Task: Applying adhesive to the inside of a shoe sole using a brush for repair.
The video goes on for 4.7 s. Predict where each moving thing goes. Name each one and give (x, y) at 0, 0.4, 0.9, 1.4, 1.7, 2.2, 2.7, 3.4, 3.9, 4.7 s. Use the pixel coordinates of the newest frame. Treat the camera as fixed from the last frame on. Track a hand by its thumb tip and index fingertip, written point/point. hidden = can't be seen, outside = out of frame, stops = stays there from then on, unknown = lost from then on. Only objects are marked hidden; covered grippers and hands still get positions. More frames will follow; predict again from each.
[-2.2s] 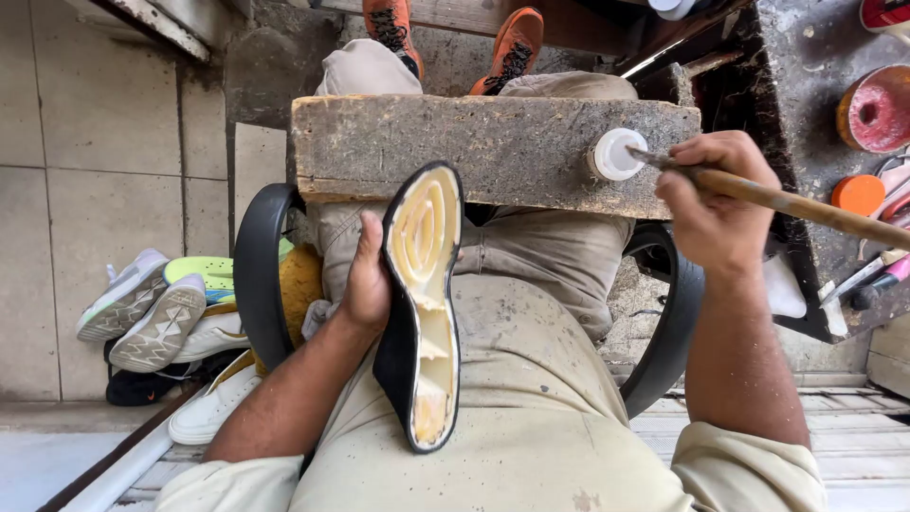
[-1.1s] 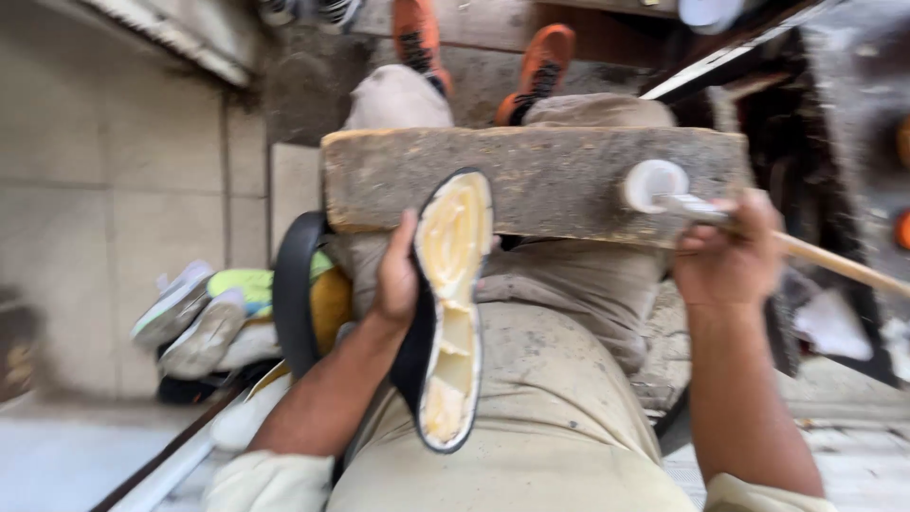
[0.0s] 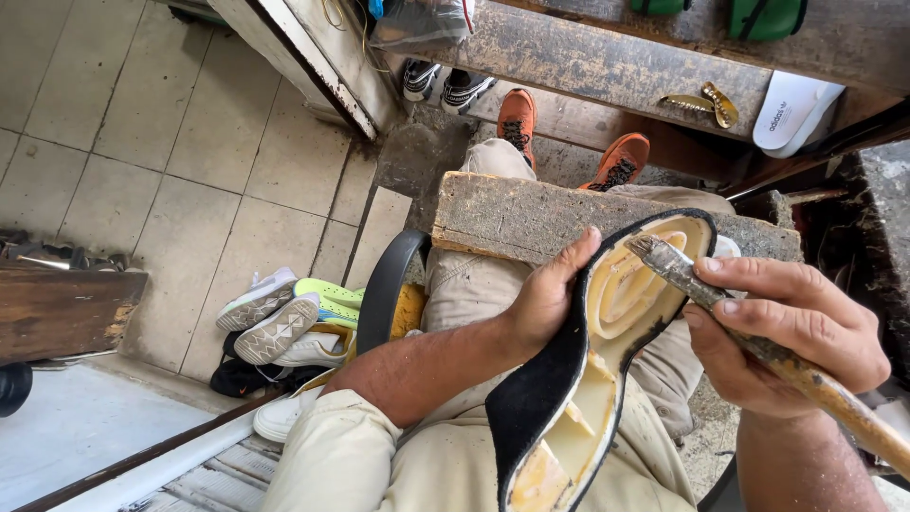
black wedge shoe sole with cream interior: (594, 358) (599, 353) (600, 351) (605, 351) (607, 349) (609, 352) (610, 346) (601, 343) (598, 345) (597, 352)
long wooden-handled brush: (775, 356) (785, 366) (790, 368) (763, 367) (767, 366) (795, 369) (762, 365) (744, 362) (742, 369) (728, 389)
left hand: (598, 233)/(649, 246) (595, 234)/(652, 257) (594, 233)/(653, 250) (595, 234)/(659, 248) (596, 236)/(654, 237) (590, 245)/(631, 235) (591, 240)/(649, 232) (591, 230)/(665, 243) (594, 229)/(655, 248) (607, 228)/(667, 242)
right hand: (694, 308)/(726, 308) (697, 296)/(725, 306) (711, 282)/(738, 300) (711, 285)/(734, 303) (715, 287)/(749, 307) (737, 288)/(775, 310) (711, 286)/(738, 304) (707, 281)/(710, 300) (685, 306)/(700, 313) (654, 340)/(675, 341)

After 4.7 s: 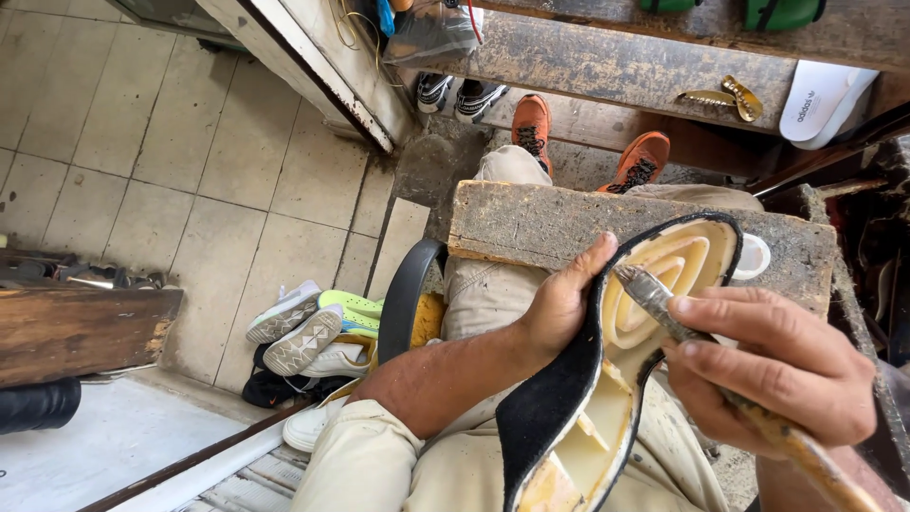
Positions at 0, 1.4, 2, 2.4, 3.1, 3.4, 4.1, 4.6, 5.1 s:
black wedge shoe sole with cream interior: (611, 363) (615, 361) (615, 360) (613, 359) (611, 362) (613, 364) (612, 363) (613, 362) (576, 326)
long wooden-handled brush: (746, 402) (773, 383) (826, 389) (824, 389) (805, 391) (813, 394) (749, 399) (735, 399) (866, 293)
left hand: (617, 236)/(681, 248) (623, 237)/(677, 255) (615, 239)/(673, 253) (610, 241)/(665, 253) (611, 242)/(668, 259) (613, 245)/(660, 256) (621, 242)/(691, 267) (621, 241)/(687, 268) (572, 236)/(618, 241)
right hand: (666, 352)/(688, 352) (709, 302)/(719, 316) (743, 287)/(762, 311) (738, 289)/(757, 312) (729, 297)/(751, 322) (731, 301)/(757, 320) (670, 337)/(693, 343) (653, 346)/(677, 352) (842, 275)/(839, 281)

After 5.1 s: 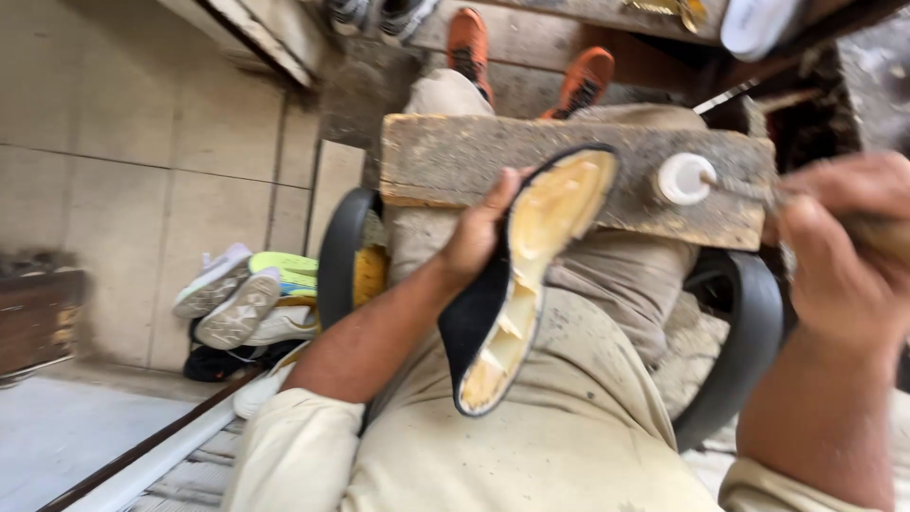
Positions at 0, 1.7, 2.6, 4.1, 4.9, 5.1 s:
black wedge shoe sole with cream interior: (523, 273) (544, 241) (557, 286) (554, 274) stops
long wooden-handled brush: (818, 213) (734, 266) (698, 295) (689, 356) (689, 348) (684, 353)
left hand: (514, 173)/(564, 174) (488, 175)/(572, 174) (492, 213)/(599, 209) (492, 213)/(589, 205) stops
right hand: (796, 196)/(790, 202) (743, 242)/(776, 212) (624, 281)/(698, 269) (589, 301)/(650, 311) (589, 298)/(652, 304) (585, 308)/(647, 312)

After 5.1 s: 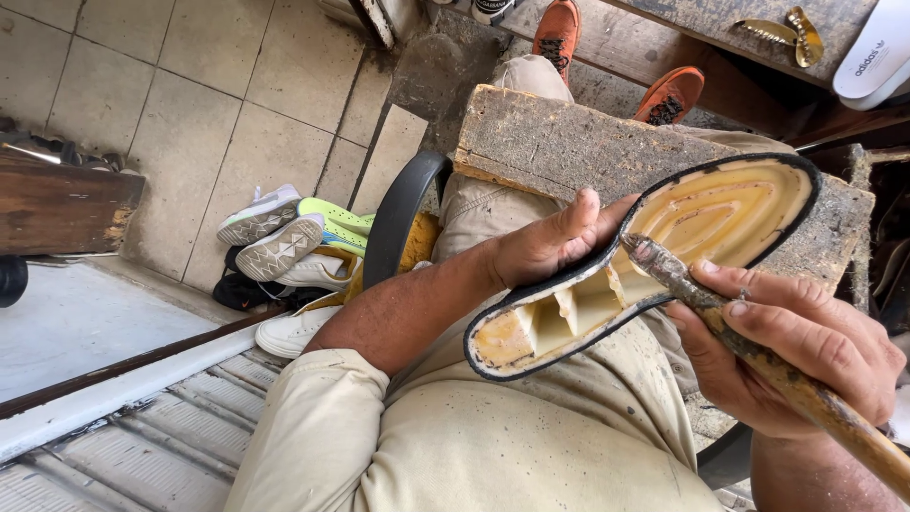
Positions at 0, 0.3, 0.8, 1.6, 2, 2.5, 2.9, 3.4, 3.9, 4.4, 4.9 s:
black wedge shoe sole with cream interior: (634, 267) (634, 266) (634, 279) (637, 275) (634, 278) (630, 286) (632, 292) (630, 290) (630, 287) (631, 285) (634, 278)
long wooden-handled brush: (775, 367) (749, 385) (777, 319) (792, 341) (822, 338) (840, 347) (881, 350) (836, 352) (811, 351) (761, 360) (760, 367)
left hand: (592, 193)/(677, 208) (593, 193)/(671, 207) (590, 206)/(653, 214) (629, 194)/(707, 221) (628, 193)/(708, 227) (630, 208)/(697, 226) (628, 216)/(671, 214) (625, 207)/(694, 215) (623, 207)/(697, 217) (619, 208)/(689, 222) (601, 207)/(670, 218)
right hand: (670, 303)/(743, 317) (655, 324)/(724, 341) (705, 289)/(777, 301) (712, 252)/(772, 275) (742, 241)/(805, 264) (762, 239)/(827, 268) (787, 250)/(865, 280) (765, 260)/(824, 284) (741, 266)/(790, 292) (682, 282)/(733, 303) (673, 304)/(730, 318)

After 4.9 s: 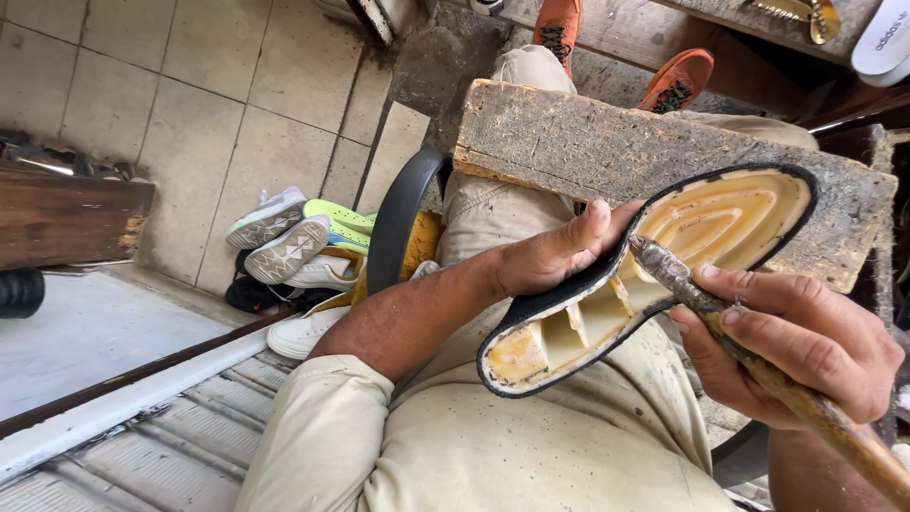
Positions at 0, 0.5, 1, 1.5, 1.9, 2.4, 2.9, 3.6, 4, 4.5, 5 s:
black wedge shoe sole with cream interior: (637, 277) (639, 283) (596, 245) (563, 221) (557, 194) (580, 194) (644, 193) (674, 211) (674, 219) (674, 235) (672, 240)
long wooden-handled brush: (768, 373) (790, 350) outside outside outside (893, 272) (837, 303) (745, 345) (774, 323) (810, 312) (822, 332)
left hand: (600, 205)/(675, 213) (600, 209)/(667, 218) (584, 218)/(601, 219) (538, 221)/(568, 176) (538, 178)/(581, 172) (551, 176)/(590, 182) (608, 165)/(641, 175) (633, 178)/(674, 178) (634, 185)/(677, 174) (634, 202)/(680, 204) (628, 210)/(670, 210)
right hand: (675, 307)/(735, 321) (698, 315)/(766, 318) outside (812, 212)/(830, 205) (854, 213)/(884, 214) outside (907, 333)/outside (679, 323)/(747, 334) (705, 313)/(776, 312) (730, 298)/(811, 300) (735, 278)/(796, 301)

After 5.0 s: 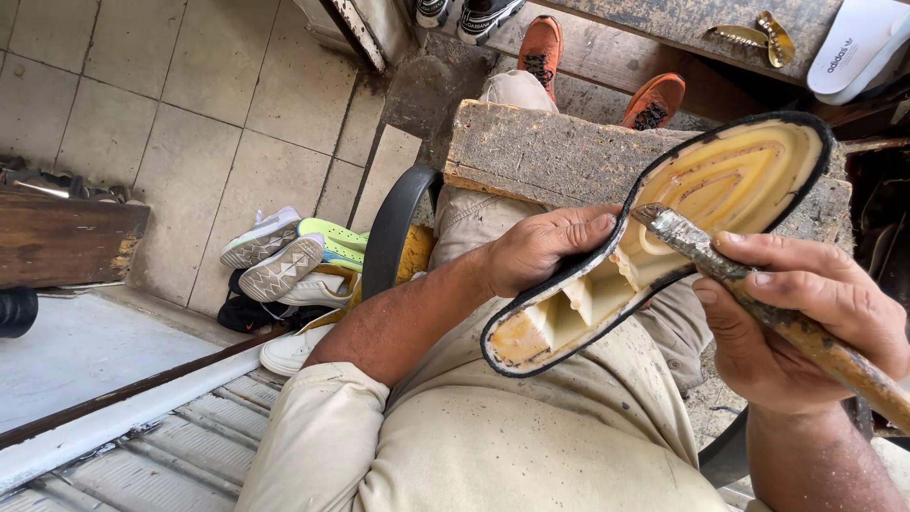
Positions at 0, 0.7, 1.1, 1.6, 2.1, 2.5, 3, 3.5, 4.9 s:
black wedge shoe sole with cream interior: (650, 246) (644, 236) (641, 234) (644, 240) (640, 255) (635, 262) (638, 253) (636, 247) (595, 217)
long wooden-handled brush: (782, 320) (711, 376) (651, 402) (733, 336) (773, 312) (780, 347) (761, 363) (705, 385) (801, 329)
left hand: (608, 220)/(647, 219) (612, 207)/(653, 210) (609, 208)/(649, 207) (609, 213)/(650, 213) (603, 228)/(632, 224) (604, 234)/(640, 232) (604, 227)/(638, 229) (604, 224)/(642, 225) (573, 203)/(604, 194)
right hand: (704, 275)/(759, 293) (644, 332)/(699, 362) (598, 395)/(634, 387) (670, 307)/(719, 319) (688, 273)/(739, 283) (694, 263)/(736, 284) (665, 290)/(707, 310) (639, 329)/(680, 353) (802, 360)/(846, 348)

